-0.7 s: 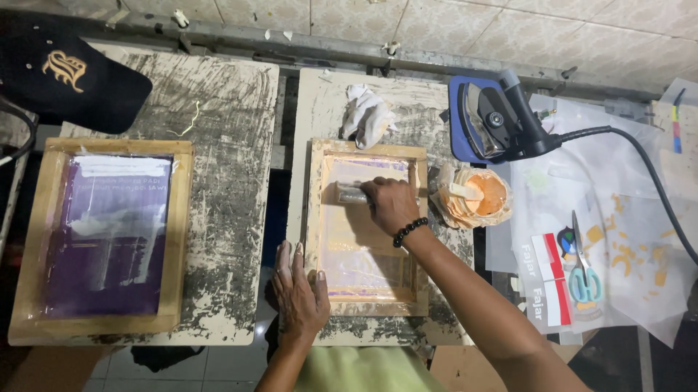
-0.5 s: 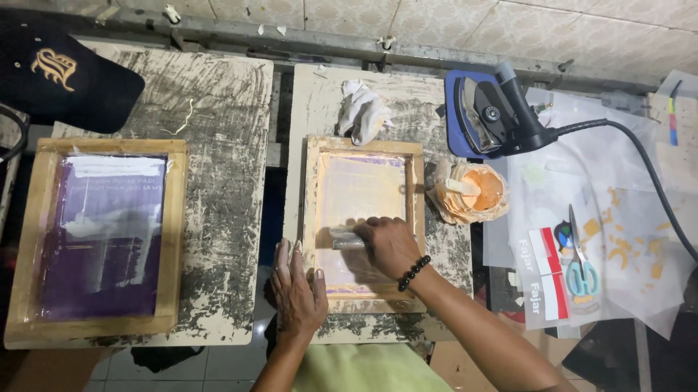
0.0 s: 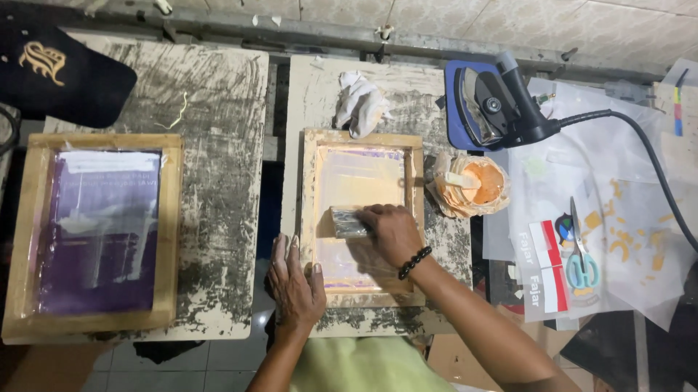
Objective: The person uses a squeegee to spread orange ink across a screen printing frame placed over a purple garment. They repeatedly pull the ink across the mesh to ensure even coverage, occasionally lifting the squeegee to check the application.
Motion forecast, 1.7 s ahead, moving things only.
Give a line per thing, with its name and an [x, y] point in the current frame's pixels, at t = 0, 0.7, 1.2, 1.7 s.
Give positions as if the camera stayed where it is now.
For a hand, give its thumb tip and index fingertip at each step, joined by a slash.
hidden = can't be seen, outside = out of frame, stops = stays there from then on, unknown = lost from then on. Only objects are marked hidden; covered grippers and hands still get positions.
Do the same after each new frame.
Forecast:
small gray squeegee: [353, 222] [349, 242] [351, 234] [355, 172]
right hand: [364, 222]/[357, 213] [366, 236]/[354, 231] [358, 232]/[353, 226] [377, 177]/[359, 171]

